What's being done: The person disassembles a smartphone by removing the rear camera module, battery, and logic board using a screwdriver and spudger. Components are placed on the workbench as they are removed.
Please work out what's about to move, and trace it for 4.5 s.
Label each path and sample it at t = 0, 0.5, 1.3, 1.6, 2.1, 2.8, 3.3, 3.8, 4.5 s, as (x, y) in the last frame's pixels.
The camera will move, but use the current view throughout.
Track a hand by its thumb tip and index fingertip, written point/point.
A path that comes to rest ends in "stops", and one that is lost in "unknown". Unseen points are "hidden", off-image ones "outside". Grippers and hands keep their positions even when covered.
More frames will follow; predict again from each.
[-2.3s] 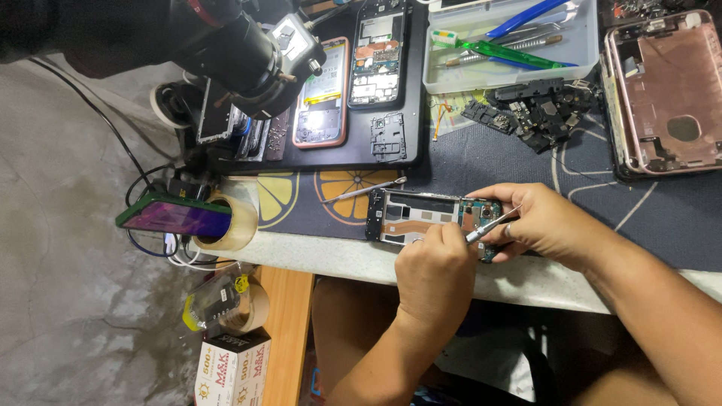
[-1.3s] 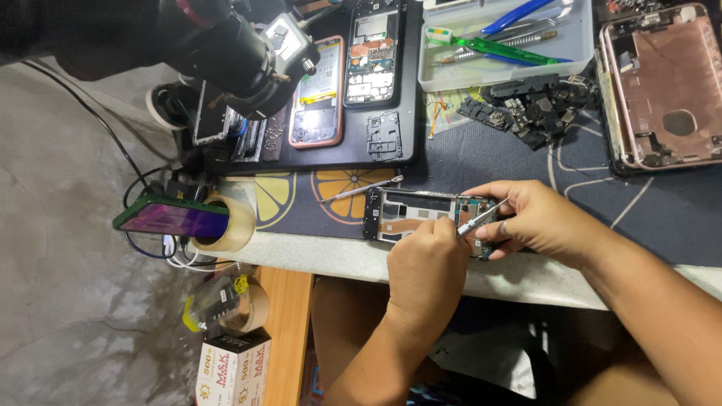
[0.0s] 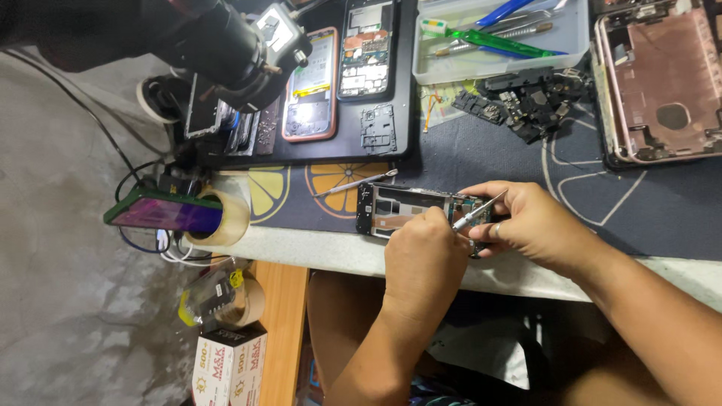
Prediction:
silver precision screwdriver: (466, 220) (453, 218) (428, 214) (426, 213) (438, 212) (437, 216) (415, 235) (429, 249) (431, 252)
left hand: (459, 231)/(440, 234) (450, 231)/(438, 232) (439, 228)/(433, 230) (436, 229)/(433, 229) (445, 221)/(431, 232) (446, 221)/(435, 231) (431, 230)/(424, 225) (439, 249)/(424, 246) (443, 251)/(426, 247)
right hand: (470, 233)/(457, 201) (472, 236)/(455, 203) (473, 233)/(455, 198) (470, 234)/(456, 199) (462, 252)/(457, 186) (469, 255)/(456, 197) (469, 258)/(456, 215) (471, 262)/(454, 214) (473, 266)/(452, 216)

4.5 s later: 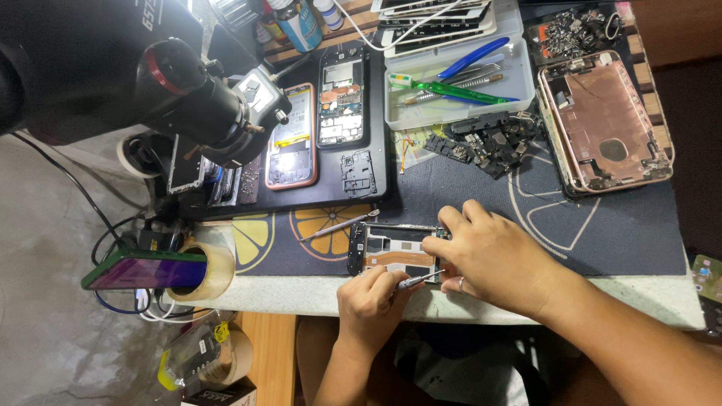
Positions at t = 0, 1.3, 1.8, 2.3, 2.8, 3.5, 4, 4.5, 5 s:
right hand: (449, 293)/(425, 248) (449, 292)/(428, 248) (446, 286)/(439, 253) (446, 286)/(440, 251) (439, 275)/(431, 249) (437, 271)/(431, 258) (451, 274)/(406, 252) (457, 288)/(396, 252) (454, 277)/(406, 258)

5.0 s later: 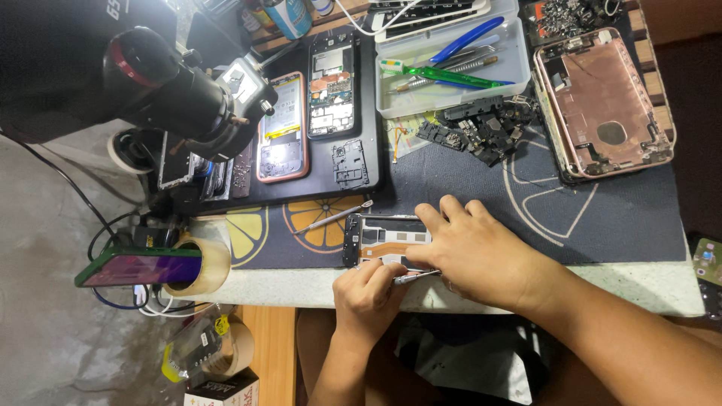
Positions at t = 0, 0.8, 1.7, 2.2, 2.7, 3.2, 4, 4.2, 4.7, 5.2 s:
left hand: (406, 279)/(401, 272) (415, 270)/(399, 273) (430, 295)/(431, 266) (422, 284)/(429, 266) (425, 285)/(431, 271) (424, 282)/(427, 267) (427, 281)/(429, 266) (424, 278)/(431, 266) stops
right hand: (450, 269)/(401, 251) (441, 266)/(412, 257) (442, 275)/(409, 237) (443, 284)/(426, 207) (446, 283)/(433, 207) (448, 284)/(435, 208) (446, 281)/(434, 223) (446, 281)/(433, 222) (445, 281)/(431, 223) (463, 289)/(428, 214)

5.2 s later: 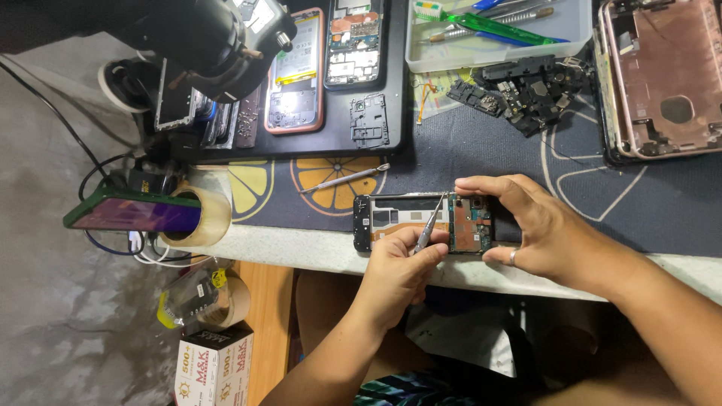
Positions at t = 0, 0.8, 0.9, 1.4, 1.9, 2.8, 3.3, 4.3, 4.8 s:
opened black smartphone chassis: (423, 223) (431, 200) (435, 201) (449, 211) (454, 215) (455, 217) (452, 217) (464, 235) (462, 236)
teal logic board with copper foil: (469, 223) (468, 180) (462, 172) (460, 171) (462, 177) (459, 177) (456, 176) (463, 186) (459, 187)
silver precision screwdriver: (424, 238) (422, 226) (424, 230) (458, 249) (463, 257) (448, 244) (444, 239) (416, 221) (417, 212)
left hand: (444, 246)/(448, 238) (434, 244)/(452, 211) (438, 251)/(458, 201) (477, 274)/(474, 207) (483, 283)/(475, 212) (465, 271)/(470, 205) (460, 265)/(469, 204) (433, 211)/(389, 216) (435, 203)/(398, 207)
right hand: (486, 265)/(460, 181) (496, 210)/(500, 126) (496, 193)/(487, 133) (493, 170)/(465, 150) (498, 177)/(475, 157) (482, 211)/(468, 158) (479, 203)/(467, 156) (494, 217)/(476, 170) (487, 219)/(469, 168)

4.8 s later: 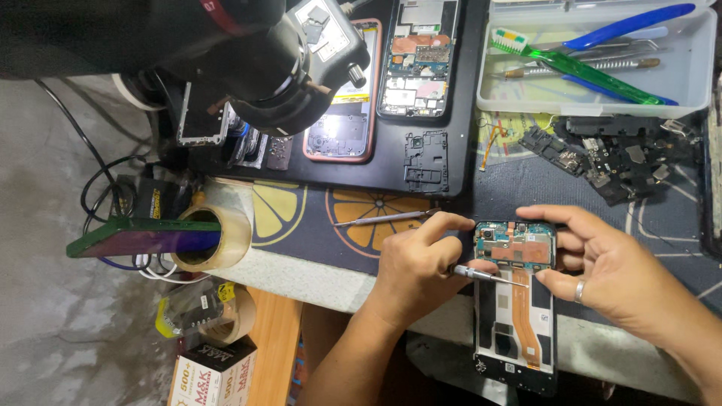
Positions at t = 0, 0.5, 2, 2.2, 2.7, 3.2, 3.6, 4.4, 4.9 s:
silver precision screwdriver: (470, 273) (481, 289) (499, 320) (501, 325) (497, 321) (495, 312) (485, 294) (494, 313) (494, 321)
left hand: (493, 266)/(447, 264) (488, 265)/(449, 269) (487, 271)/(468, 282) (483, 277)/(471, 285) (488, 272)/(465, 287) (483, 272)/(470, 276) (492, 260)/(463, 267) (490, 262)/(454, 281) (488, 262)/(459, 280)

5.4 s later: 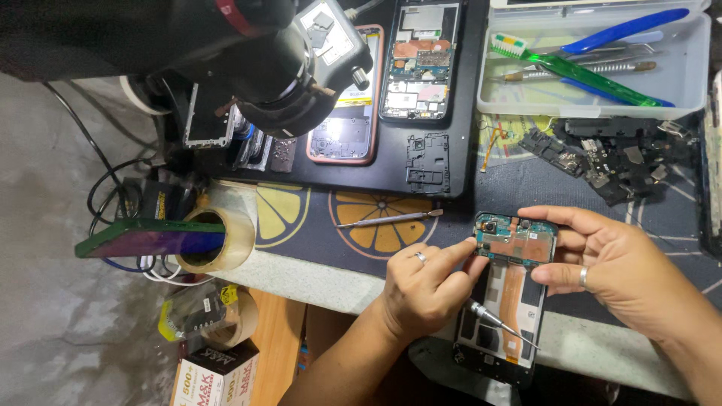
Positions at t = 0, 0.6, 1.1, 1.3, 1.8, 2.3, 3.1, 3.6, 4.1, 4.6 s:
teal logic board with copper foil: (516, 240) (518, 238) (511, 235) (508, 237) (503, 248) (507, 246) (498, 248) (493, 244) stops
silver precision screwdriver: (487, 316) (491, 318) (458, 287) (434, 251) (422, 269) (424, 265) (430, 281) (422, 274) (415, 267) (419, 285)
left hand: (483, 263)/(457, 279) (481, 255)/(452, 284) (474, 251)/(438, 271) (477, 245)/(458, 256) (475, 250)/(448, 277) (476, 254)/(449, 279) (478, 257)/(444, 284) (472, 254)/(437, 283) (468, 250)/(441, 277) (472, 256)/(439, 284)
right hand: (537, 275)/(520, 218) (537, 273)/(520, 217) (531, 269)/(517, 216) (525, 272)/(508, 216) (528, 272)/(517, 208) (539, 269)/(550, 227) (522, 263)/(528, 274) (521, 264)/(523, 270) (527, 260)/(523, 254) (531, 252)/(522, 241)

